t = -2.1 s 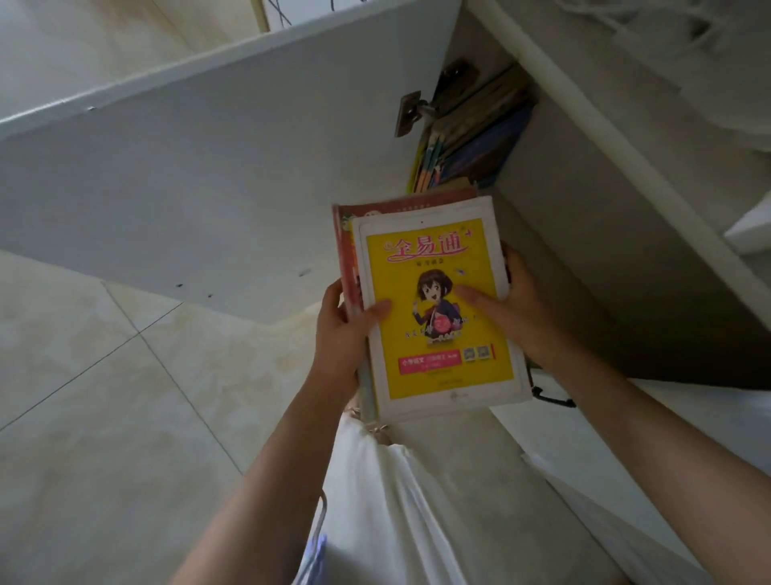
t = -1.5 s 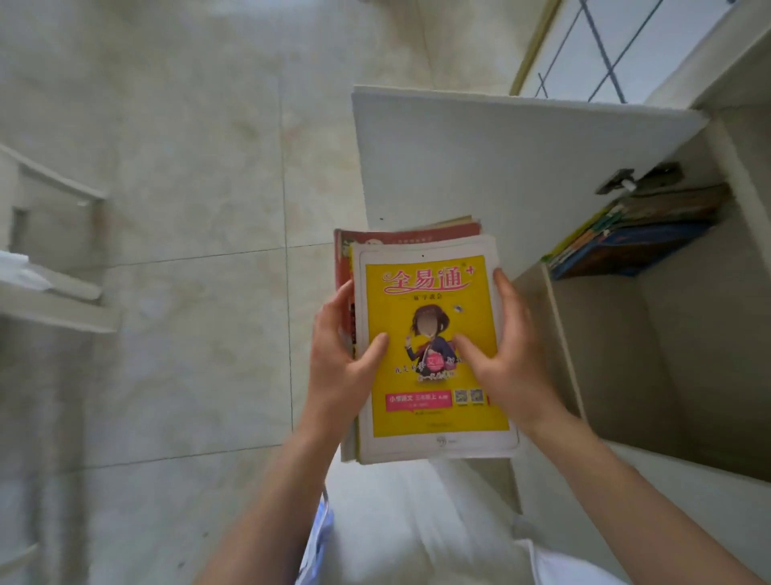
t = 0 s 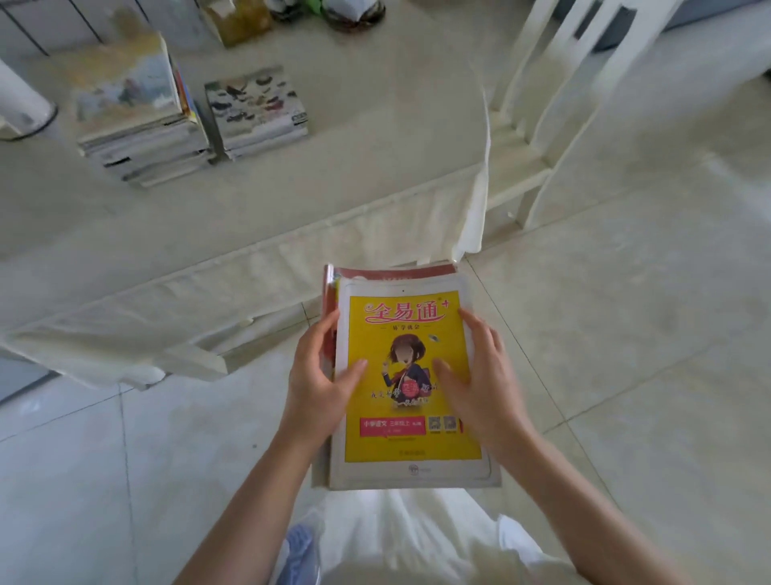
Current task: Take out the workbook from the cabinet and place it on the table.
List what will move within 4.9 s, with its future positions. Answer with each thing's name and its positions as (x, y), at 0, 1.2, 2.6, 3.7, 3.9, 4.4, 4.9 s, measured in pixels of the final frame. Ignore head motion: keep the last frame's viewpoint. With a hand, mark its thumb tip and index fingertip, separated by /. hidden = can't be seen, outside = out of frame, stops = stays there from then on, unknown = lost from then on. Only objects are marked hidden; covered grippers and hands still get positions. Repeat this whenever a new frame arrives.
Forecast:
stack of workbooks with yellow cover: (407, 380) (323, 121) (291, 121) (259, 82) (256, 83) (249, 87) (247, 68)
left hand: (364, 356)/(340, 310) (292, 116)/(273, 91) (269, 139)/(261, 157) (237, 101)/(222, 109) (234, 104)/(221, 110) (233, 115)/(211, 111) (250, 90)/(218, 78)
right hand: (437, 357)/(462, 302) (343, 102)/(351, 78) (335, 128)/(330, 111) (290, 69)/(283, 74) (286, 70)/(279, 71) (273, 82)/(268, 73) (287, 76)/(285, 65)

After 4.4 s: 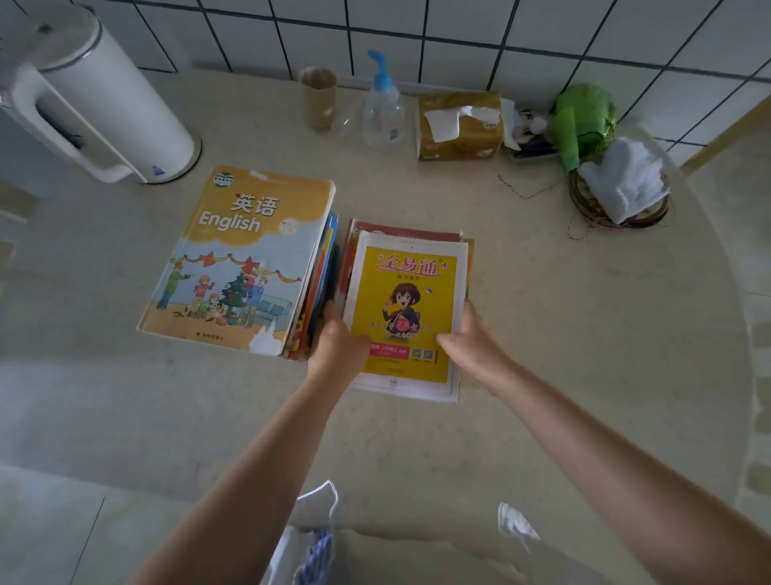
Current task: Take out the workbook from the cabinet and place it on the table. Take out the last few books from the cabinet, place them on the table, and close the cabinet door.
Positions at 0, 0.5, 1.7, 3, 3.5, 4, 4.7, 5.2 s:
left hand: (362, 338)/(340, 307) (398, 354)/(366, 305) outside unknown
right hand: (439, 335)/(442, 301) (459, 379)/(469, 336) outside unknown

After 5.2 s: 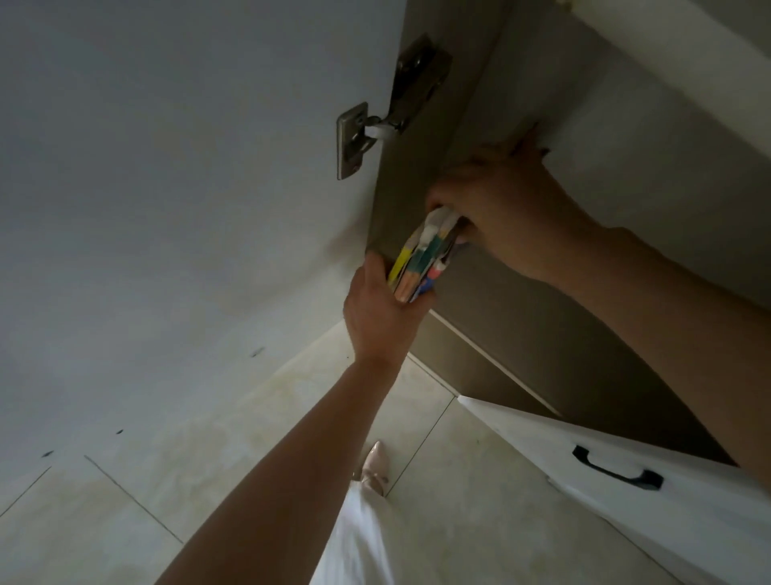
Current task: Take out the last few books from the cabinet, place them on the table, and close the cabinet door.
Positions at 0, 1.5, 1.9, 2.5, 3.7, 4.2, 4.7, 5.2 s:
stack of books with blue and brown cover: (436, 239) (392, 331) (328, 569) hidden hidden hidden hidden hidden
left hand: (434, 278)/(394, 267) (360, 387)/(334, 346) (208, 582)/(176, 535) unknown
right hand: (465, 224)/(438, 205) (461, 331)/(454, 302) (446, 540)/(419, 455) unknown

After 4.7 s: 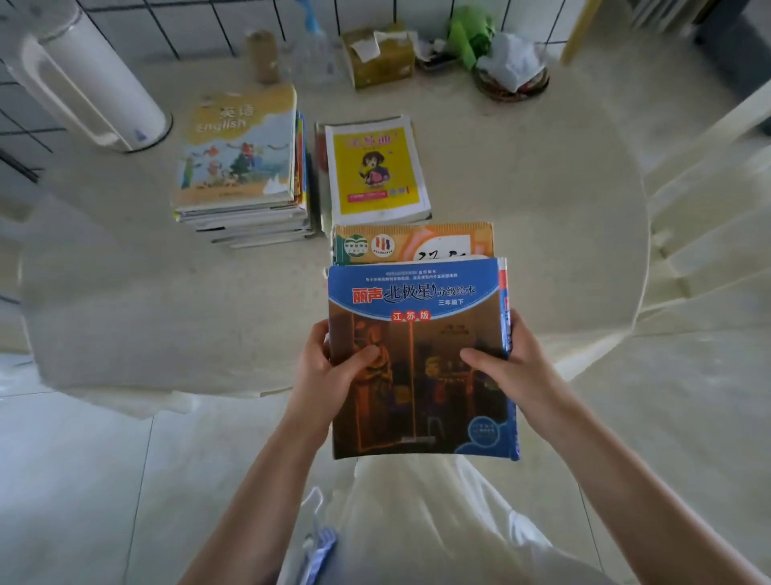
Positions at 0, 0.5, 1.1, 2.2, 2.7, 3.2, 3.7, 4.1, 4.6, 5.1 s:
stack of books with blue and brown cover: (419, 347) (423, 241) (410, 242) (409, 173) (380, 166) (376, 165) (373, 163) stops
left hand: (377, 340)/(351, 324) (386, 259)/(366, 238) (375, 256)/(364, 240) (365, 200)/(350, 175) (341, 169)/(339, 173) (338, 171)/(313, 164) (347, 167)/(305, 146) (349, 166)/(324, 139) (427, 204)/(434, 188) (505, 304)/(522, 297)
right hand: (460, 341)/(477, 310) (464, 248)/(470, 220) (444, 258)/(444, 242) (449, 180)/(450, 157) (411, 150)/(415, 149) (405, 147)/(413, 147) (395, 157)/(412, 136) (413, 146)/(428, 124) (483, 219)/(500, 190) (560, 371)/(593, 356)

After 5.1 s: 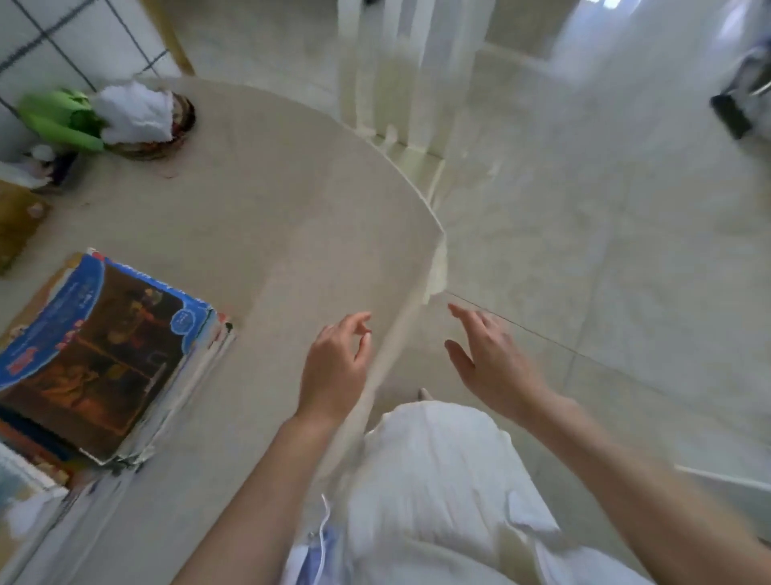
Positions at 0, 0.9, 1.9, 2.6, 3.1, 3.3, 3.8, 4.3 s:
white cabinet door: (729, 495) (729, 495) outside outside outside outside outside outside
left hand: (365, 335)/(368, 314) outside outside outside outside outside outside outside
right hand: (449, 341)/(453, 303) outside outside outside outside outside outside outside

